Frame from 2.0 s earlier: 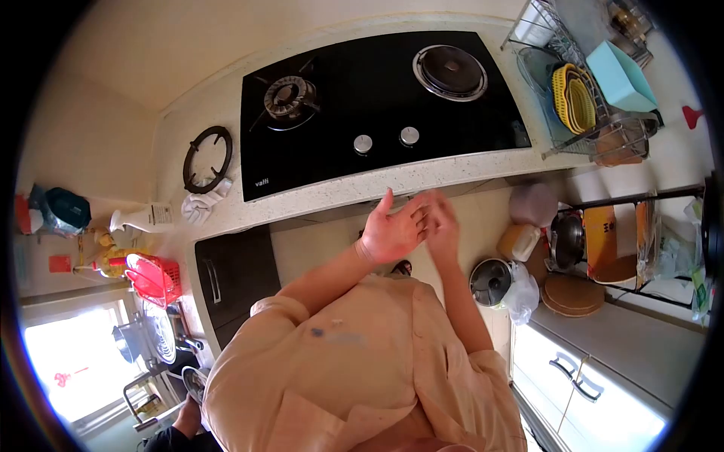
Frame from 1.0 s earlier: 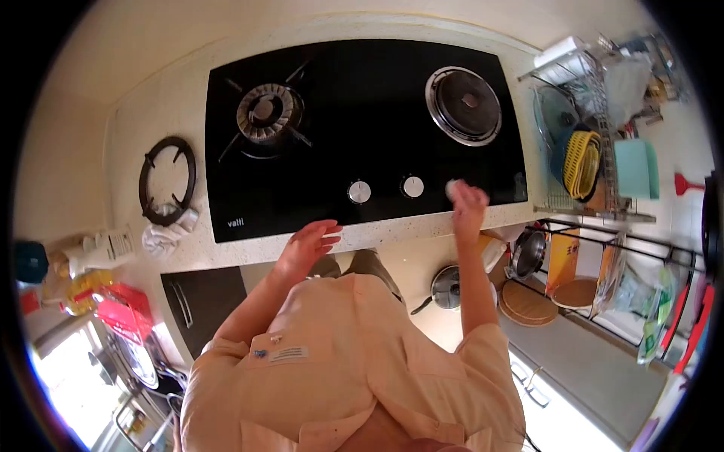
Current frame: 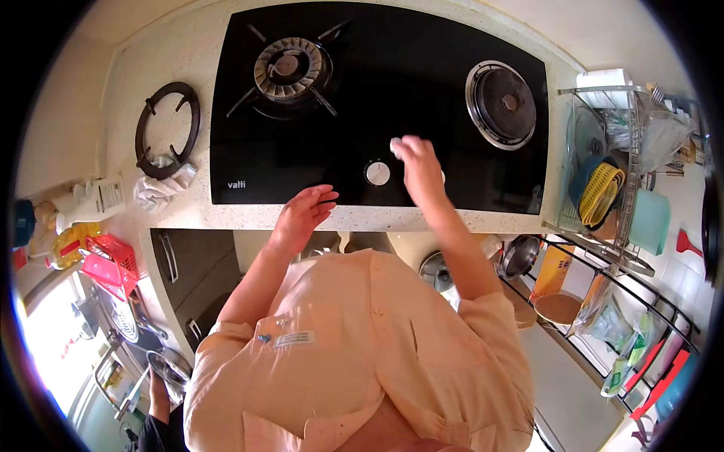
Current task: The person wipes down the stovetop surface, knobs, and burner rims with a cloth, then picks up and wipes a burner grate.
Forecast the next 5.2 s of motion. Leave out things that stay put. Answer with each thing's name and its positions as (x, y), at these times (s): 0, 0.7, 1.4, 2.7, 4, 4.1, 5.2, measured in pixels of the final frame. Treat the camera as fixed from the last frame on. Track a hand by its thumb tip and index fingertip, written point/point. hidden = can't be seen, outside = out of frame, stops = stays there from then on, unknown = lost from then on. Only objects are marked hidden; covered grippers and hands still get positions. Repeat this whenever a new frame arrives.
black round burner grate: (167, 131) (167, 131) (167, 131) (167, 131) (167, 131) (172, 127) (138, 161)
small stained wiping cloth: (396, 146) (506, 200) (537, 213) (522, 151) (281, 214) (278, 213) (258, 220)
left hand: (314, 191)/(327, 187) (327, 188)/(340, 185) (338, 184)/(351, 181) (315, 189)/(327, 182) (154, 163)/(145, 159) (132, 157)/(125, 159) (101, 164)/(111, 177)
right hand: (408, 164)/(396, 149) (495, 202)/(497, 193) (528, 216)/(532, 207) (524, 146)/(522, 145) (292, 215)/(293, 208) (287, 217)/(290, 209) (269, 223)/(271, 206)

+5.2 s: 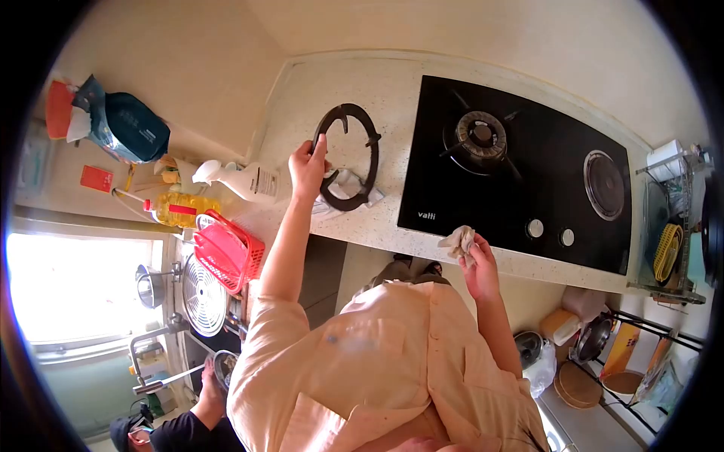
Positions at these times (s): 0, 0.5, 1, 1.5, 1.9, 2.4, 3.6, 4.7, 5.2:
black round burner grate: (346, 157) (430, 222) (510, 298) (548, 352) (550, 353) (542, 341) (500, 321) (507, 335) (413, 274)
small stained wiping cloth: (458, 242) (485, 274) (523, 344) (559, 386) (561, 388) (554, 373) (525, 337) (523, 340) (456, 301)
left hand: (323, 136)/(324, 154) (390, 176)/(390, 200) (531, 250)/(508, 275) (584, 364)/(559, 370) (584, 353)/(561, 362) (571, 339)/(549, 352) (521, 341)/(510, 334) (522, 332)/(495, 345) (374, 273)/(385, 287)
right hand: (471, 245)/(471, 234) (497, 268)/(495, 251) (537, 353)/(538, 340) (556, 385)/(564, 387) (558, 388)/(564, 387) (558, 377)/(561, 372) (520, 338)/(525, 337) (535, 338)/(530, 331) (477, 287)/(460, 282)

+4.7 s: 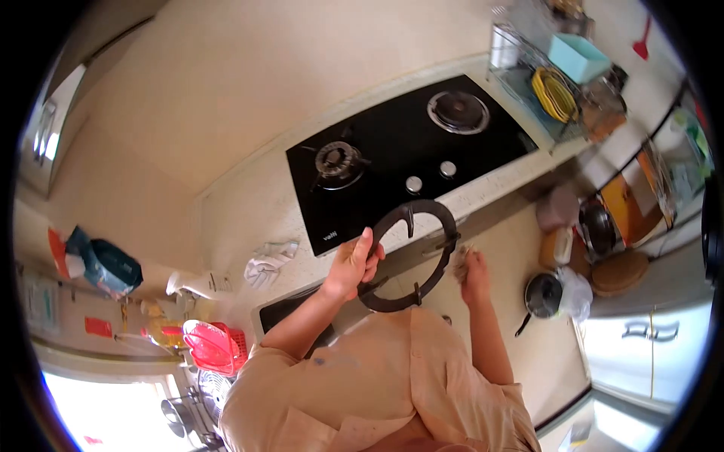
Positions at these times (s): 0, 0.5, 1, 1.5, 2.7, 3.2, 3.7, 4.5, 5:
black round burner grate: (407, 255) (309, 268) (331, 250) (427, 252) (482, 265) (492, 279) (488, 274) (494, 283) (508, 284)
small stained wiping cloth: (462, 261) (362, 266) (385, 248) (481, 282) (531, 300) (530, 249) (512, 252) (526, 268) (534, 278)
left hand: (367, 226)/(378, 258) (258, 258)/(279, 270) (293, 239)/(305, 237) (389, 246)/(391, 236) (476, 236)/(474, 257) (479, 254)/(475, 273) (484, 265)/(476, 272) (494, 270)/(487, 274) (492, 266)/(487, 278)
right hand: (469, 250)/(461, 250) (366, 245)/(355, 252) (368, 253)/(373, 252) (463, 276)/(463, 282) (519, 301)/(534, 287) (523, 251)/(526, 251) (515, 256)/(517, 254) (523, 258)/(521, 262) (557, 271)/(554, 266)

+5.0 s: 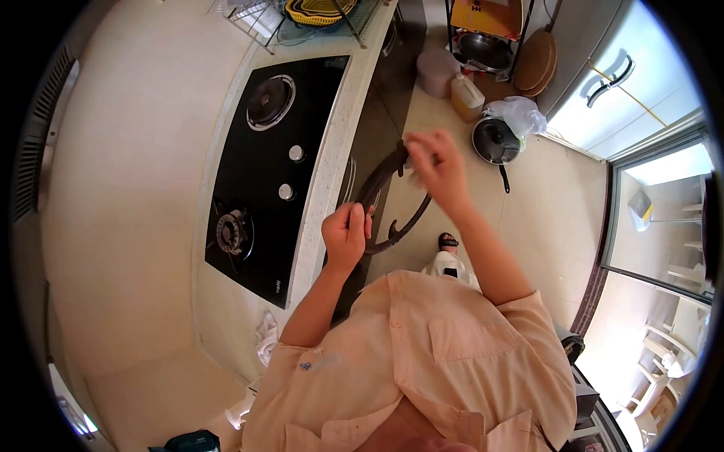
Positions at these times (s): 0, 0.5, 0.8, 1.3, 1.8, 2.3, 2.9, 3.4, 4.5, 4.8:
black round burner grate: (391, 199) (387, 196) (393, 206) (384, 210) (388, 212) (387, 215) (375, 216) (376, 210) (360, 220) (352, 230)
small stained wiping cloth: (412, 167) (439, 162) (436, 162) (433, 164) (429, 165) (425, 167) (416, 166) (409, 165) hidden hidden
left hand: (356, 204)/(369, 214) (330, 210)/(353, 215) (364, 211)/(371, 217) (373, 217)/(367, 227) (366, 223)/(365, 235) (353, 223)/(361, 237) (354, 219)/(361, 233) (349, 214)/(359, 228) (357, 227)/(353, 239) (356, 231)/(352, 240)
right hand: (425, 138)/(421, 136) (445, 135)/(429, 144) (442, 134)/(428, 151) (374, 184)/(383, 188) (397, 163)/(409, 173) (427, 128)/(414, 157) (402, 152)/(388, 144) (406, 171)/(402, 152) (383, 198)/(373, 190) (359, 205)/(362, 206)

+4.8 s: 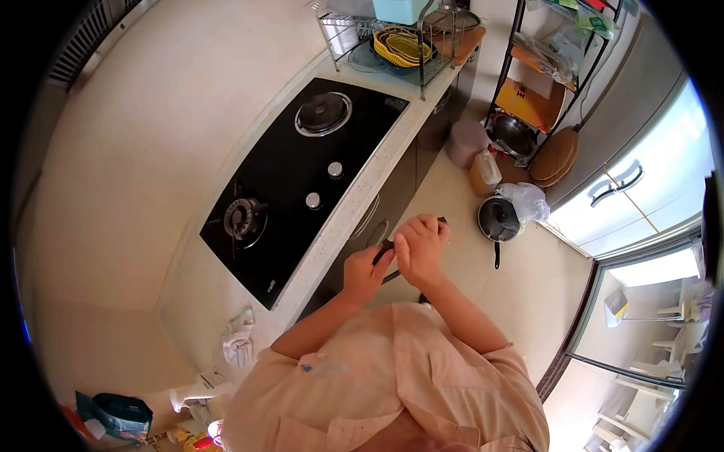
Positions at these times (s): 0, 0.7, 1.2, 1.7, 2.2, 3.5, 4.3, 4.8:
black round burner grate: (390, 251) (397, 263) (411, 260) (415, 251) (409, 243) (395, 247) (381, 250) (386, 265)
small stained wiping cloth: hidden (390, 264) hidden hidden hidden (420, 216) (439, 225) (428, 248)
left hand: (393, 253)/(384, 260) (399, 270)/(386, 270) (401, 266)/(387, 269) (385, 245)/(384, 258) (361, 235)/(368, 241) (382, 261)/(379, 269) (346, 250)/(343, 253) (368, 280)/(364, 276)
right hand: (407, 231)/(407, 233) (400, 248)/(406, 252) (428, 231)/(438, 242) (472, 201)/(458, 216) (437, 225)/(449, 222) (448, 195)/(434, 207) (421, 227)/(430, 229) (410, 260)/(424, 254)

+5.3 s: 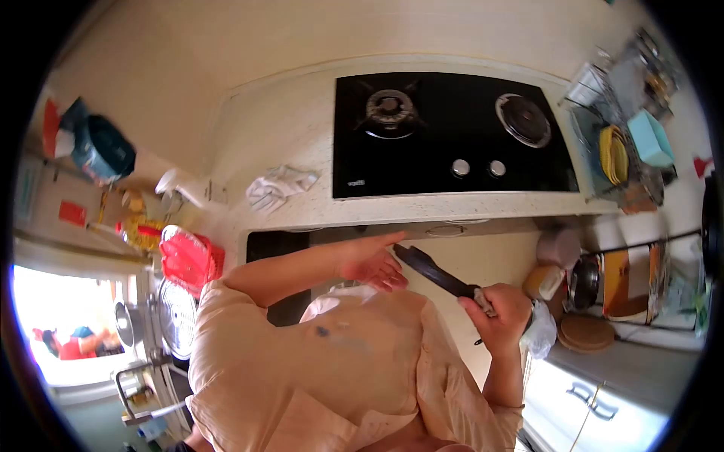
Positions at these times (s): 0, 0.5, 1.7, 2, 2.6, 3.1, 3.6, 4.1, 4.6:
black round burner grate: (439, 278) (289, 233) (267, 182) (276, 188) (271, 182) stops
small stained wiping cloth: (484, 301) hidden hidden (323, 175) (300, 183) (291, 162) (296, 169) (298, 177) (291, 159)
left hand: (402, 237)/(405, 263) (250, 234)/(261, 234) (239, 186)/(246, 186) (246, 190)/(251, 195) (246, 186)/(240, 186) stops
right hand: (455, 301)/(479, 304) (303, 271)/(311, 254) (281, 208)/(284, 198) (324, 155)/(325, 168) (303, 182)/(299, 178) (292, 162)/(293, 161) (296, 166)/(297, 166) (299, 172)/(298, 173) (293, 157)/(293, 156)

